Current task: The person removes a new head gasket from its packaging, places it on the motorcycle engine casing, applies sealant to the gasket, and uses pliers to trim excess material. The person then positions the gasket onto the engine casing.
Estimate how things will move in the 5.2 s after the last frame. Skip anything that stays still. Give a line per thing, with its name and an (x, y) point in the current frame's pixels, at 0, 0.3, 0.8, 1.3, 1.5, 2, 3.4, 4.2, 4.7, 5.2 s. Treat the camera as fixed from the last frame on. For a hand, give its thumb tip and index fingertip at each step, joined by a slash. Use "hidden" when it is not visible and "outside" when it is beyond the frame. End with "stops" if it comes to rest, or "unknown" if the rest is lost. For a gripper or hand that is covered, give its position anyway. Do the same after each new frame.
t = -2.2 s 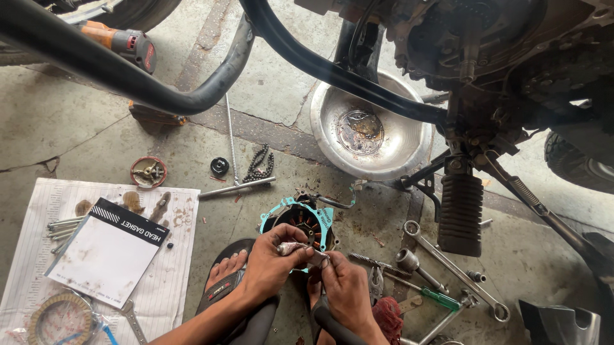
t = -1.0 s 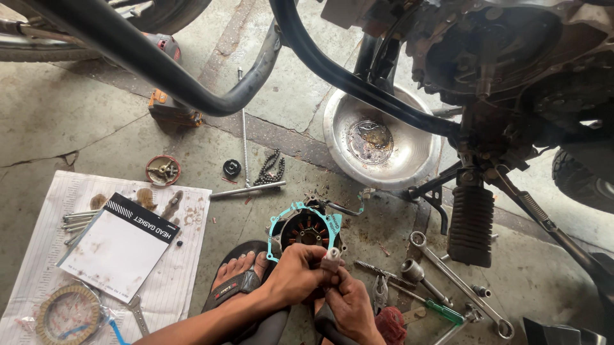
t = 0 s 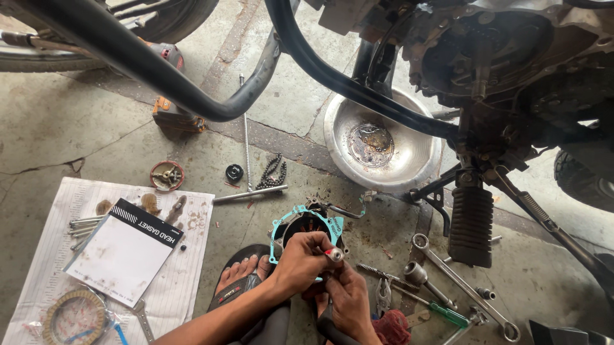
red and silver sealant tube: (333, 259) (333, 257) (328, 243) (329, 247) (331, 251) (326, 253) (330, 253) (315, 255) (324, 255) (328, 254)
left hand: (341, 256)/(336, 257) (335, 254)/(337, 251) (335, 246)/(332, 252) (331, 253)/(330, 243) (326, 251)/(328, 245) (327, 260)/(327, 247) (331, 257)/(330, 248) (326, 261)/(323, 252) (329, 272)/(332, 265) (331, 259)/(334, 253)
right hand: (328, 276)/(319, 265) (328, 276)/(319, 260) (337, 281)/(325, 273) (331, 267)/(331, 250) (325, 268)/(328, 257) (331, 271)/(322, 259) (328, 273)/(322, 264) (324, 275)/(317, 272) (327, 283)/(319, 280) (328, 268)/(318, 261)

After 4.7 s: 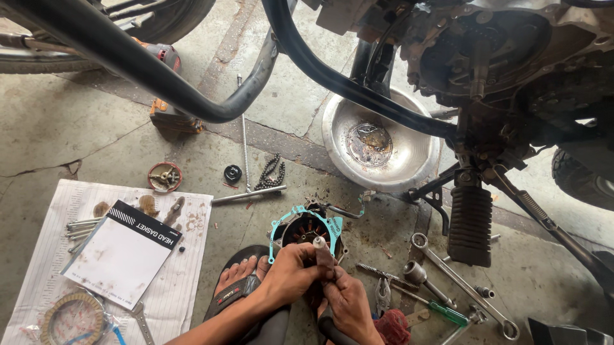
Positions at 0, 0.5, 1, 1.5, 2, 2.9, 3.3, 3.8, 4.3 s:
red and silver sealant tube: (323, 255) (328, 253) (313, 245) (285, 249) (275, 264) (289, 248) (305, 253) (322, 269) (312, 263)
red rag: (393, 327) (393, 327) (393, 327) (393, 327) outside (378, 331) stops
left hand: (329, 272)/(331, 265) (330, 259)/(333, 253) (316, 248)/(326, 247) (295, 258)/(297, 262) (283, 273)/(285, 270) (294, 248)/(287, 236) (310, 253)/(302, 235) (323, 267)/(322, 262) (312, 265)/(312, 259)
right hand: (326, 283)/(318, 280) (328, 268)/(318, 261) (328, 280)/(318, 275) (359, 323)/(359, 315) outside (415, 302)/(424, 300) (344, 268)/(340, 259) (330, 273)/(329, 272) (343, 281)/(338, 276)

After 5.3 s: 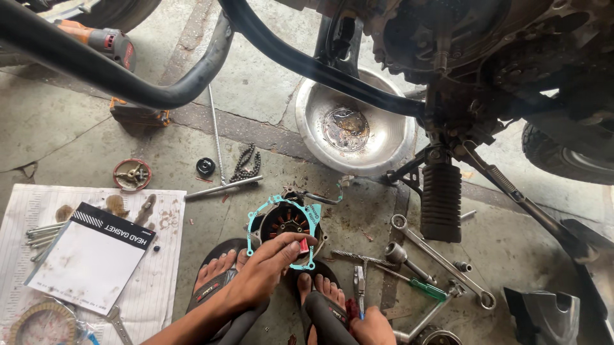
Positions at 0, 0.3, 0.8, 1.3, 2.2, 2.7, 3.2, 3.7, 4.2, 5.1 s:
red and silver sealant tube: (298, 247) (297, 261) (296, 243) (295, 241) (305, 221) (302, 226) (302, 228) (303, 229) (282, 219) (314, 238)
blue-handled pliers: (360, 293) (378, 299) (378, 290) (347, 275) (330, 264) (330, 262) (333, 260) (327, 259) (317, 278) (356, 319)
left hand: (297, 245)/(312, 244) (306, 253)/(309, 253) (301, 235)/(307, 232) (300, 232)/(304, 227) (302, 222)/(309, 203) (296, 229)/(293, 214) (294, 233)/(280, 216) (294, 236)/(277, 219) (282, 216)/(277, 209) (319, 247)/(323, 220)
right hand: (352, 314)/(360, 314) (378, 311)/(381, 288) (372, 316)/(359, 259) (344, 281)/(335, 261) (321, 296)/(326, 255) (321, 296)/(326, 261) (330, 284)/(343, 254) (318, 279)/(324, 256) (322, 322)/(300, 288) (322, 321)/(323, 291)

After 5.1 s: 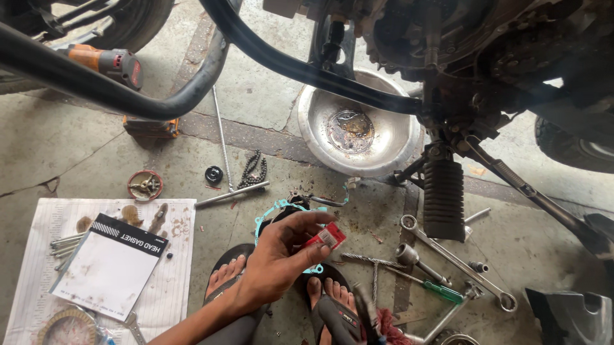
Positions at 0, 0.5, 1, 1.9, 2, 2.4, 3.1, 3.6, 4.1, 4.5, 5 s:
red and silver sealant tube: (321, 241) (326, 229) (324, 233) (326, 252) (322, 258) (326, 251) (328, 237) (323, 238) (325, 223) (329, 225) (335, 228)
blue-handled pliers: (369, 323) (347, 262) (348, 261) (347, 273) (345, 270) (347, 263) (340, 268) (350, 262) (342, 258) (345, 263) (348, 267)
left hand: (326, 249)/(329, 223) (332, 237)/(332, 226) (334, 242)/(329, 230) (331, 232)/(326, 248) (327, 235)/(328, 252) (330, 229)/(331, 245) (329, 223)/(328, 238) (331, 245)/(318, 213) (321, 249)/(322, 213) (327, 239)/(330, 212) (328, 226)/(334, 219)
right hand: (336, 326)/(336, 296) (344, 324)/(331, 268) (341, 298)/(336, 272) (332, 295)/(333, 269) (336, 289)/(336, 270) (330, 300)/(334, 272) (334, 314)/(329, 262) (335, 309)/(337, 266) (330, 311)/(335, 260) (330, 313)/(335, 263) (324, 312)/(334, 267)

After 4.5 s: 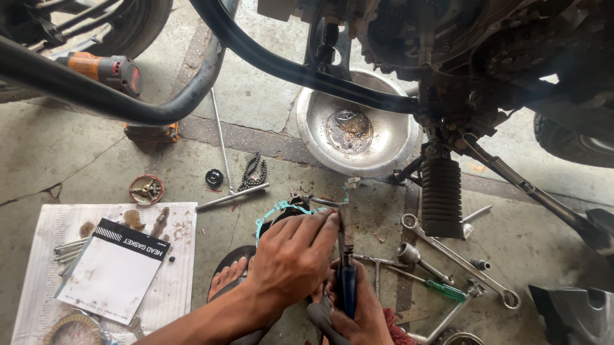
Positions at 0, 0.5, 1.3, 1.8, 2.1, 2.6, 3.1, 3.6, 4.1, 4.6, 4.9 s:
red and silver sealant tube: (330, 226) (336, 228) (275, 222) (309, 237) (326, 245) (336, 246) (335, 248) (334, 246) (342, 250) (339, 261) (342, 257)
blue-handled pliers: (345, 263) (349, 267) (407, 296) (437, 283) (468, 254) (474, 242) stops
left hand: (327, 239)/(330, 212) (329, 227)/(334, 219) (272, 205)/(282, 206) (314, 231)/(319, 220) (328, 241)/(333, 229) (337, 243)/(336, 231) (336, 251)/(335, 243) (334, 250)/(332, 246) (340, 251)/(347, 237) (325, 263)/(340, 239) (328, 272)/(348, 240)
right hand: (333, 313)/(337, 264) (327, 312)/(336, 268) (393, 332)/(390, 277) (425, 285)/(422, 278) (456, 261)/(474, 258) (333, 255)/(324, 252) (330, 264)/(322, 257) (324, 264)/(317, 262) (340, 257)/(332, 248) (342, 250)/(333, 254) (346, 251)/(337, 253)

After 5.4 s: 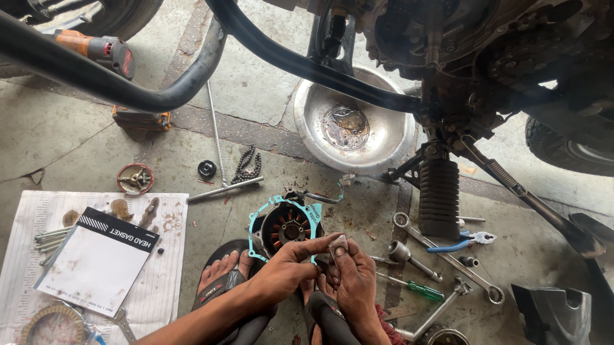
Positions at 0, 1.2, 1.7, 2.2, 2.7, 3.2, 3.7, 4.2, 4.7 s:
red and silver sealant tube: (337, 252) (332, 251) (328, 245) (329, 249) (333, 242) (325, 242) (327, 240) (325, 240) (339, 247)
left hand: (315, 275)/(342, 238) (320, 258)/(315, 209) (326, 258)/(304, 198) (334, 248)/(318, 208) (336, 241)/(319, 206) (323, 242)/(313, 213) (329, 244)/(317, 198) (329, 242)/(303, 191) (324, 244)/(328, 221)
right hand: (339, 248)/(330, 250) (326, 269)/(323, 245) (320, 263)/(309, 260) (321, 265)/(309, 246) (324, 257)/(310, 256) (317, 259)/(305, 255) (314, 255)/(304, 257) (325, 254)/(312, 248) (338, 248)/(328, 247)

